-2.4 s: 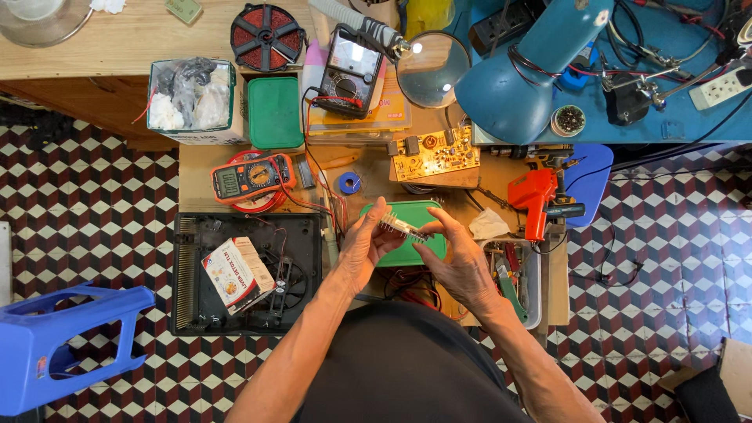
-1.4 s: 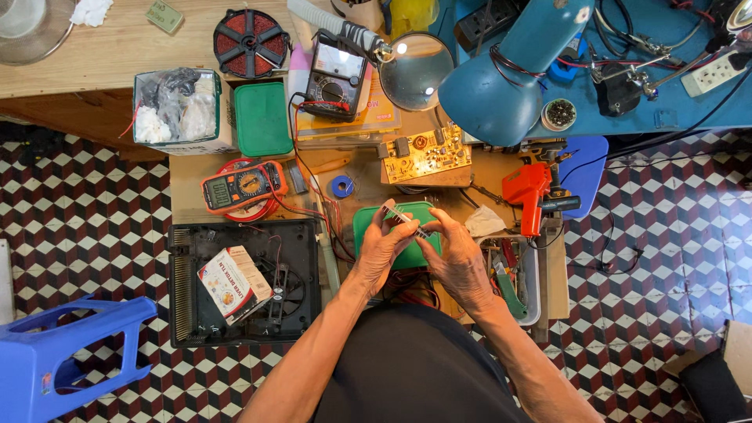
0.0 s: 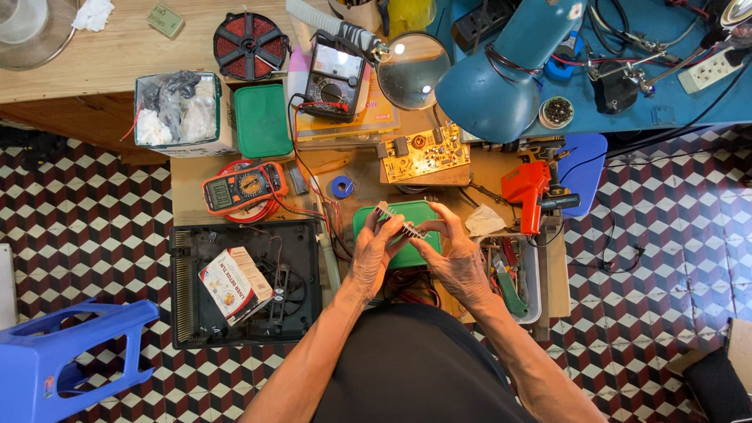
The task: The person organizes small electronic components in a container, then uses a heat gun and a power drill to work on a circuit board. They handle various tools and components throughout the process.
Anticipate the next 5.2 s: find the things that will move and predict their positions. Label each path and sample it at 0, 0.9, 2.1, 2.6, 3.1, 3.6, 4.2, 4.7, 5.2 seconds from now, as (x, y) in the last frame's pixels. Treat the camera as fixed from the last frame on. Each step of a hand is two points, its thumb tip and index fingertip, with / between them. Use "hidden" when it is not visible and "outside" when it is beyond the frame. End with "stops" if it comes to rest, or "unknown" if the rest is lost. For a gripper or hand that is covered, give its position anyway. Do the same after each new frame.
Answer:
silver finned heat sink: (399, 222) (397, 225) (283, 307) (325, 251) hidden hidden (296, 242) stops
left hand: (397, 221)/(391, 204) (393, 223)/(383, 204) (258, 314)/(266, 297) (312, 253)/(309, 245) (338, 245)/(327, 230) (394, 225)/(402, 206) (424, 240)/(431, 236) (472, 247)/(481, 259) (579, 262)/(572, 249)
right hand: (413, 245)/(433, 202) (412, 247)/(426, 209) (303, 246)/(308, 249) (390, 271)/(389, 262) (425, 277)/(423, 271) (424, 267)/(430, 237) (638, 380)/(628, 366) outside/(599, 408) outside

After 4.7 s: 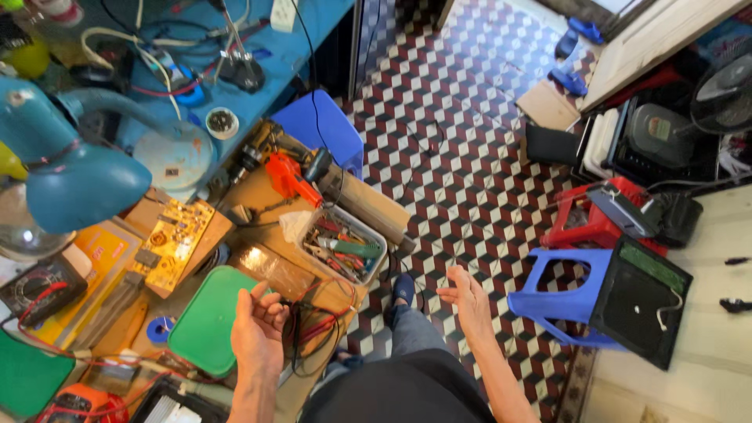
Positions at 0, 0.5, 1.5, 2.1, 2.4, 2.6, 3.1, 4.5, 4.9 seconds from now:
orange soldering gun with vents: outside outside outside (340, 280) (223, 369) (184, 369) (147, 342) (145, 337) (140, 333)
left hand: (243, 290)/(265, 286) (342, 200)/(336, 193) (372, 179)/(365, 174) (326, 306)/(301, 286) (213, 390)/(209, 373) (166, 391)/(171, 376) (124, 368)/(144, 347) (167, 337)/(190, 320) (188, 326)/(213, 312)
right hand: (462, 270)/(450, 270) (396, 49)/(394, 49) (406, 41)/(401, 33) (383, 277)/(378, 288) (292, 287)/(291, 302) (264, 302)/(260, 304) (212, 294)/(213, 299) (252, 312)/(258, 321) (246, 308)/(251, 316)

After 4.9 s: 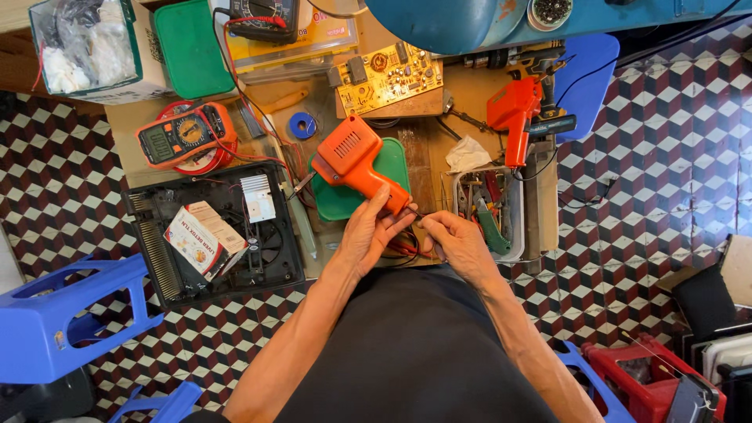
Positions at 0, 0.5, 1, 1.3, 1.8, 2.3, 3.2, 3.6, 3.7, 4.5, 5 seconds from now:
orange soldering gun with vents: (355, 162) (356, 164) (361, 163) (376, 170) (382, 167) (385, 166) (360, 157) (351, 171) (346, 174) (333, 190) (333, 190)
left hand: (380, 188)/(396, 190) (381, 188)/(396, 189) (383, 190)/(401, 192) (388, 197)/(407, 202) (395, 201)/(402, 210) (406, 210)/(398, 212) (387, 209)/(387, 208) (379, 217)/(382, 216) (376, 219)/(377, 222) (402, 235)/(410, 217) (392, 233)/(402, 220)
right hand: (426, 222)/(418, 227) (422, 225)/(430, 226) (421, 229)/(431, 230) (489, 257)/(489, 276) (507, 234)/(510, 233) (502, 219)/(507, 218) (469, 172)/(476, 172) (518, 184)/(518, 182) (520, 194)/(521, 187) (428, 230)/(422, 224) (416, 234)/(413, 221)

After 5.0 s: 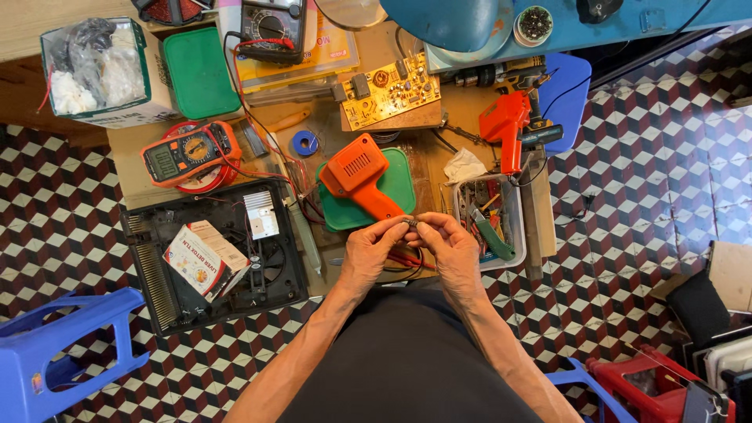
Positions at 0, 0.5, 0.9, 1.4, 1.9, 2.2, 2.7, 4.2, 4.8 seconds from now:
orange soldering gun with vents: (361, 175) (361, 175) (361, 175) (361, 175) (352, 181) (338, 170) (338, 170) (356, 176) (364, 182)
left hand: (400, 228)/(408, 218) (393, 227)/(400, 215) (379, 233)/(382, 233) (360, 229)/(364, 228) (356, 224)/(365, 210) (362, 224)/(366, 207) (318, 213)/(314, 207) (367, 178)/(332, 140) (373, 187)/(344, 143)
right hand: (423, 228)/(418, 217) (413, 231)/(409, 221) (412, 246)/(405, 248) (474, 228)/(463, 230) (395, 224)/(393, 217) (370, 238)/(361, 217) (431, 181)/(432, 173) (411, 121)/(413, 113) (376, 202)/(377, 186)

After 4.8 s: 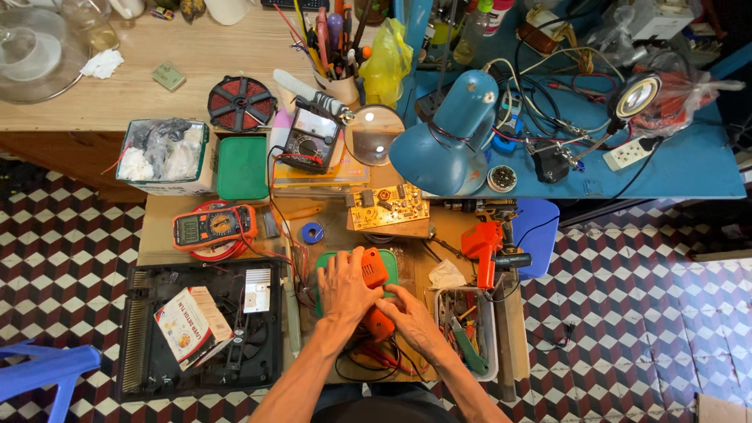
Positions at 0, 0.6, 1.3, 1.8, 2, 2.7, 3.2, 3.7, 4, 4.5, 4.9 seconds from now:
orange soldering gun with vents: (372, 286) (410, 286) (353, 297) (359, 289) stops
left hand: (380, 290)/(361, 250) (398, 323)/(363, 273) (354, 321)/(319, 292) (350, 283)/(325, 257) (349, 222)/(338, 217) (362, 203)/(355, 206) (359, 196)/(348, 198) (357, 198)/(352, 206) (353, 199)/(354, 202) (352, 206)/(353, 198) (353, 201)/(344, 200)
right hand: (381, 304)/(383, 290) (397, 332)/(395, 328) (380, 319)/(378, 284) (437, 241)/(440, 237) (458, 219)/(460, 214) (490, 270)/(497, 274) (490, 270)/(499, 275) (493, 258)/(507, 258) (446, 214)/(446, 215) (427, 209)/(429, 207) (425, 217)/(427, 218)

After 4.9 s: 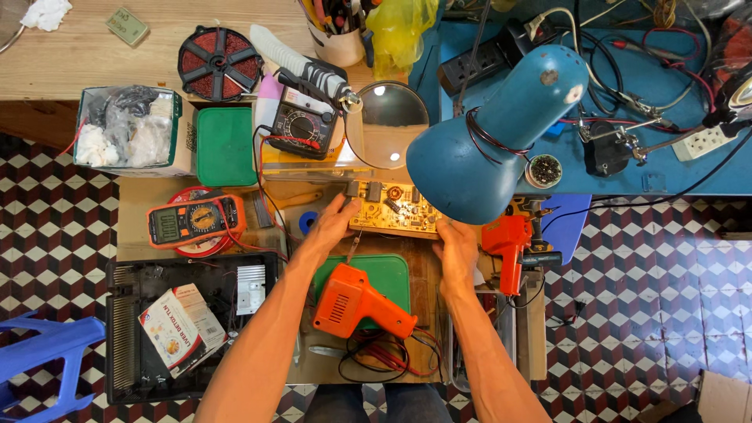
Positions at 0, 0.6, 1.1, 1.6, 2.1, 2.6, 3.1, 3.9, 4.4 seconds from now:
red-orange soldering gun with label: (508, 243) (508, 243) (508, 243) (508, 243) (508, 243) (500, 241) (493, 238) (493, 238) (495, 249)
yellow and black cordless drill: (528, 208) (528, 208) (528, 208) (528, 208) (534, 218) (554, 217) (613, 220) (687, 275) (660, 306)
yellow circuit board on a wooden block: (397, 211) (388, 207) (495, 201) stops
left hand: (356, 201)/(344, 194) (349, 204)/(354, 203) (295, 241)/(297, 232) (381, 322)/(361, 287) (531, 270)/(525, 239) (499, 229)/(486, 219) (479, 229)/(471, 235) (470, 235)/(469, 238) (499, 294)/(487, 274)
right hand: (441, 223)/(441, 219) (428, 209)/(419, 205) (569, 325)/(554, 323) (569, 275)/(571, 270) (536, 233)/(542, 228) (543, 238)/(557, 240) (578, 239)/(580, 244) (664, 298)/(655, 287) (641, 343)/(619, 334)

